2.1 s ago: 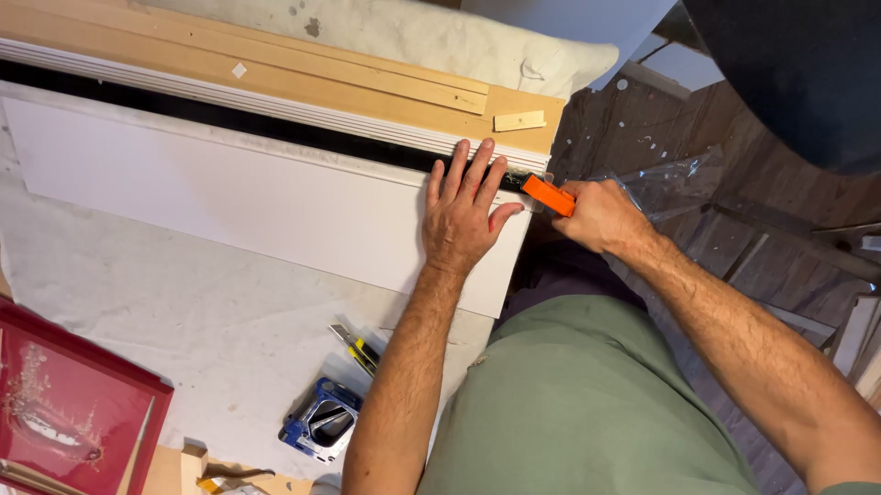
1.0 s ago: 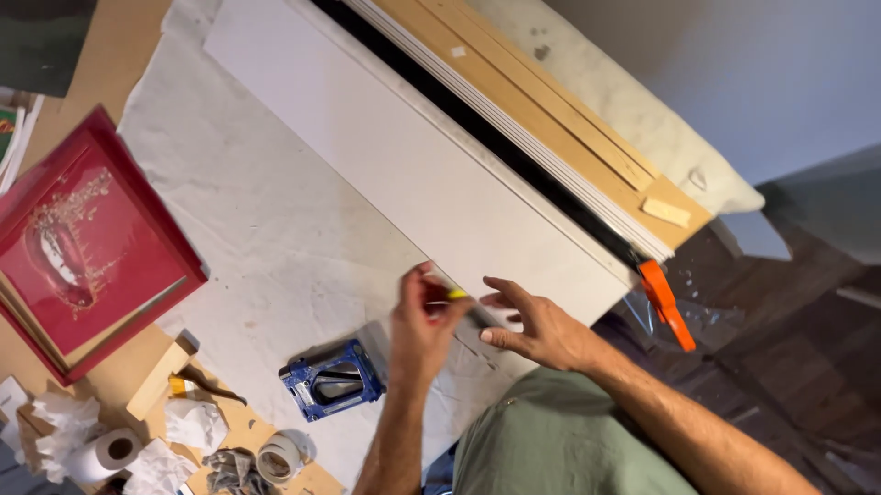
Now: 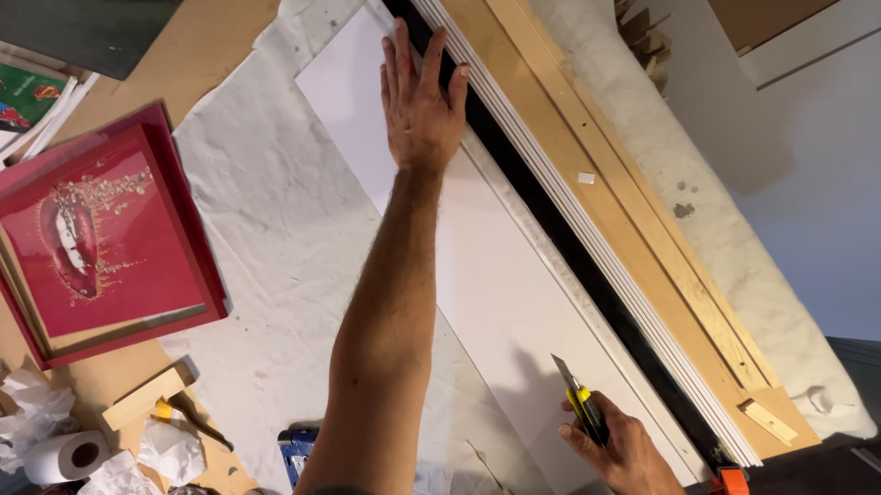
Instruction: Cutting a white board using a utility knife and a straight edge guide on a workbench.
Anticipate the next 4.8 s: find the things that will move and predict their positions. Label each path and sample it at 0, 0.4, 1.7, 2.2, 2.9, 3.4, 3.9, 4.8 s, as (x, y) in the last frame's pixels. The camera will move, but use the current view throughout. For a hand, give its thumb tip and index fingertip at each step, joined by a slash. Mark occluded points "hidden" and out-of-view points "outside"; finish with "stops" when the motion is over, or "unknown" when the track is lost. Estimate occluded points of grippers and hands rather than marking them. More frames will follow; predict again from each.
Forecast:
yellow and black utility knife: (582, 404) (574, 401) (578, 407) (582, 430) (573, 426) (598, 286) (462, 27) hidden
long black straight edge guide: (544, 220) (536, 210) (539, 207) (567, 224) (564, 214) (536, 201) stops
left hand: (464, 69)/(442, 31) (463, 68)/(441, 32) (462, 66)/(424, 29) (456, 61)/(430, 68) (450, 54)/(424, 54) (473, 64)/(428, 27) (470, 63)/(428, 23) (481, 74)/(422, 20)
right hand: (564, 428)/(563, 410) (555, 424)/(556, 407) (559, 429)/(562, 409) (572, 455)/(578, 434) (572, 452)/(573, 432) (597, 327)/(602, 303) (475, 65)/(473, 9) unknown

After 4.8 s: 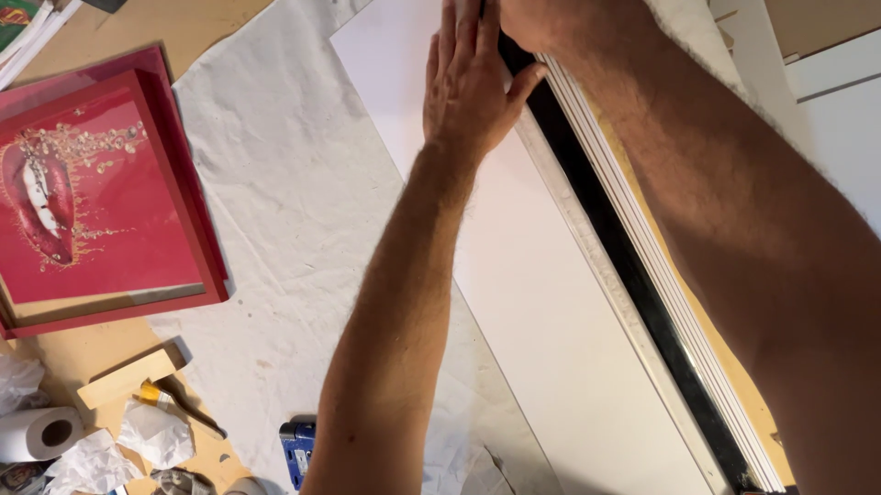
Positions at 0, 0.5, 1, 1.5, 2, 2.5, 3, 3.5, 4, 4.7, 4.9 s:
yellow and black utility knife: hidden hidden hidden (623, 131) (738, 283) (794, 404) (819, 480) outside outside outside outside
left hand: (547, 66)/outside (545, 119)/outside (544, 114)/(485, 3) (543, 119)/(489, 13) (543, 117)/(504, 1) (539, 118)/outside (536, 118)/(502, 3) (532, 114)/(498, 2) (528, 114)/(494, 3) (522, 112)/(507, 24) (586, 200)/(601, 143)

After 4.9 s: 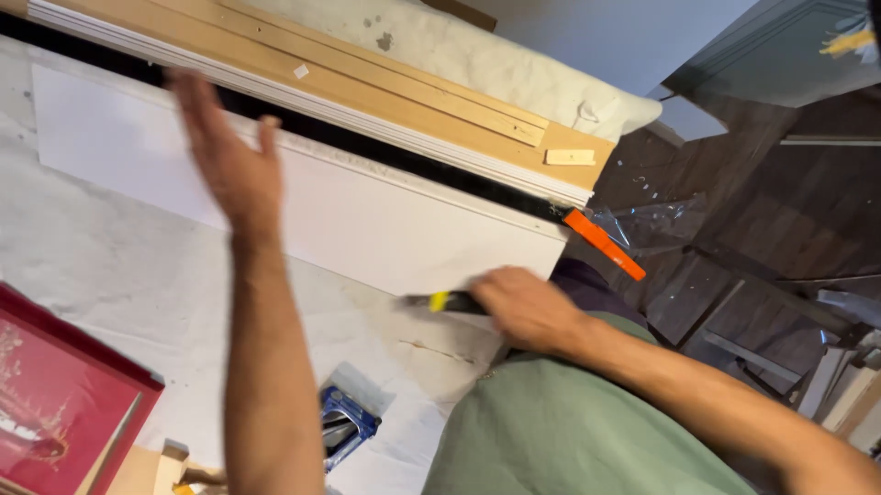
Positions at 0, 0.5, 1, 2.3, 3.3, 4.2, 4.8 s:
yellow and black utility knife: (452, 301) (469, 332) (469, 332) (469, 332) (469, 332) (437, 288) (403, 270)
orange spring clamp: (603, 243) (593, 233) (577, 231) (574, 237) (585, 240) (592, 247) (592, 247)
long black straight edge guide: (286, 124) (286, 124) (295, 121) (301, 124) (294, 142) (294, 142) (287, 142)
left hand: (273, 118)/(196, 76) (552, 239)/(539, 196) (559, 235)/(546, 187) (558, 237)/(544, 191) (480, 253)/(435, 219) (179, 71)/(126, 52) (173, 72)/(123, 55)
right hand: (495, 308)/(475, 289) (601, 256)/(613, 229) (584, 257)/(583, 236) (585, 261)/(583, 242) (592, 277)/(605, 257) (490, 303)/(491, 281) (463, 290)/(470, 272)

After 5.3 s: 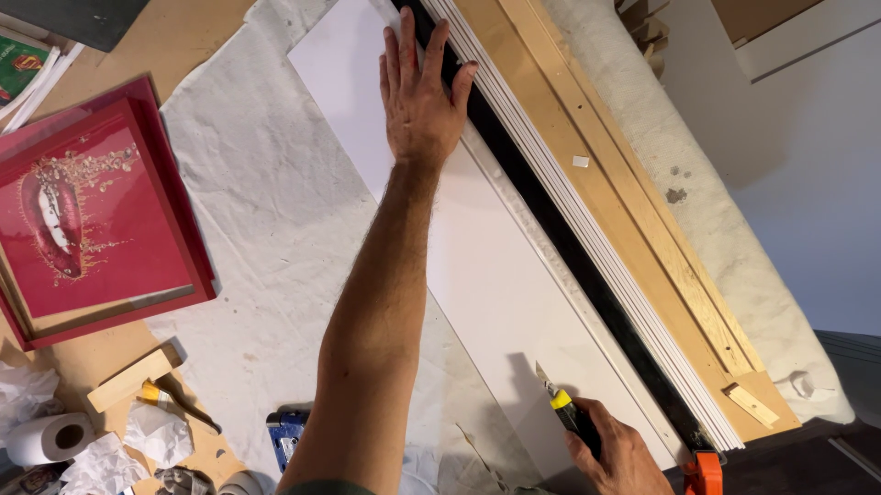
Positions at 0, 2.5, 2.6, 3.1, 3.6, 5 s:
yellow and black utility knife: (570, 411) hidden (439, 32) (531, 137) (632, 262) (736, 443)
long black straight edge guide: (548, 217) (546, 199) stops
left hand: (474, 66)/(444, 24) (502, 125)/(428, 22) (500, 125)/(427, 25) (502, 119)/(430, 35) (495, 116)/(425, 33) (481, 115)/(414, 24)
right hand: (567, 431)/(567, 405) (467, 51)/(443, 29) (474, 60)/(448, 35) (557, 177)/(534, 135) (633, 296)/(614, 249) outside/(721, 443)

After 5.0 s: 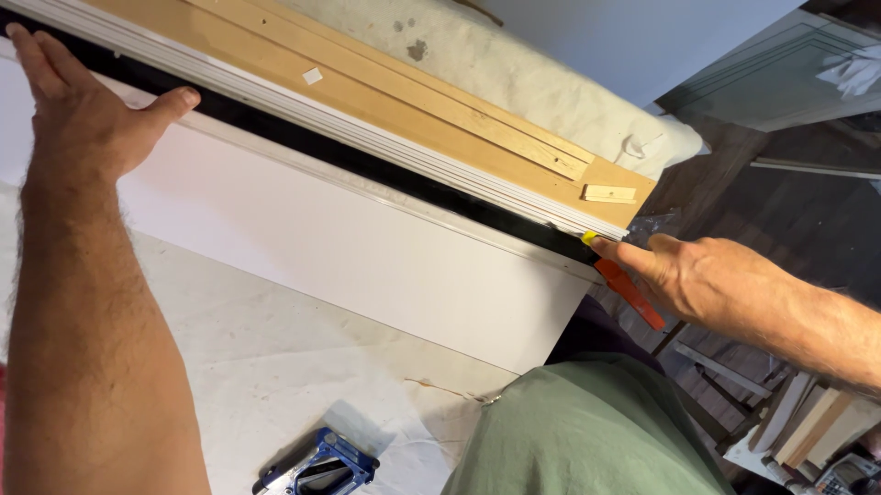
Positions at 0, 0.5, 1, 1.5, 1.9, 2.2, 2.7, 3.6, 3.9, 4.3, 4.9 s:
yellow and black utility knife: (593, 241) (642, 261) (756, 299) (393, 402) (379, 424) stops
orange spring clamp: (628, 292) (628, 292) (628, 292) (628, 292) (628, 292) (598, 265) (595, 266) (599, 266) (632, 288) stops
long black straight edge guide: (275, 131) (275, 131) (275, 131) (275, 131) (275, 131) (293, 129) (300, 132) (307, 133) (313, 136) stops
bunch of thin white cut strips: (286, 104) (286, 104) (286, 104) (286, 104) (286, 104) (286, 104) (286, 104) (286, 104) (286, 104) (303, 106) (307, 107)
left hand: (194, 94)/(32, 43) (194, 95)/(34, 42) (187, 88)/(23, 39) (445, 158)/(438, 116) (584, 269)/(579, 220) stops
right hand: (681, 260)/(607, 244) (707, 291)/(644, 260) (769, 346)/(757, 282) (411, 434)/(389, 394) (654, 309)/(669, 262) (592, 297)/(597, 263) (596, 292)/(596, 266) (602, 295)/(601, 269) (640, 256)/(644, 225) (627, 227)/(634, 216) (625, 224)/(632, 221)

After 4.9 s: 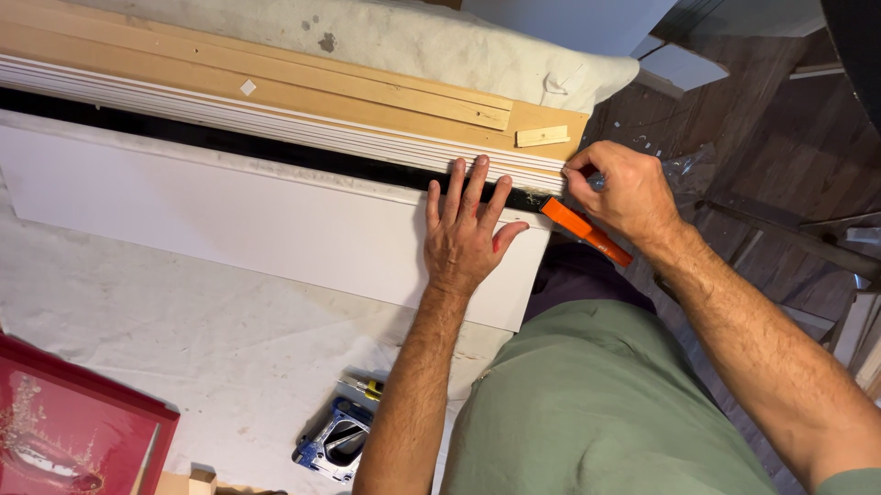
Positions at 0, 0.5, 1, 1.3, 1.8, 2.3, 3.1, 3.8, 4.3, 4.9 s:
orange spring clamp: (585, 231) (585, 231) (585, 231) (585, 231) (585, 231) (585, 231) (568, 218) (569, 219) (571, 220) (570, 255)
long black straight edge guide: (240, 146) (240, 146) (240, 146) (240, 146) (240, 146) (240, 146) (247, 144) (247, 147) (249, 150) (366, 180)
left hand: (532, 222)/(510, 176) (532, 223)/(510, 176) (532, 222)/(510, 176) (532, 222)/(510, 176) (533, 222)/(511, 176) (532, 223)/(509, 177) (531, 222)/(510, 176) (532, 225)/(511, 178) (533, 227)/(512, 180) (292, 382)/(268, 378)
right hand: (568, 170)/(573, 166) (569, 173)/(573, 168) (567, 183)/(569, 169) (567, 184)/(570, 171) (568, 180)/(570, 173) (570, 174)/(572, 168) (570, 243)/(574, 216) (571, 240)/(579, 223) (573, 242)/(580, 223) (487, 356)/(481, 345)

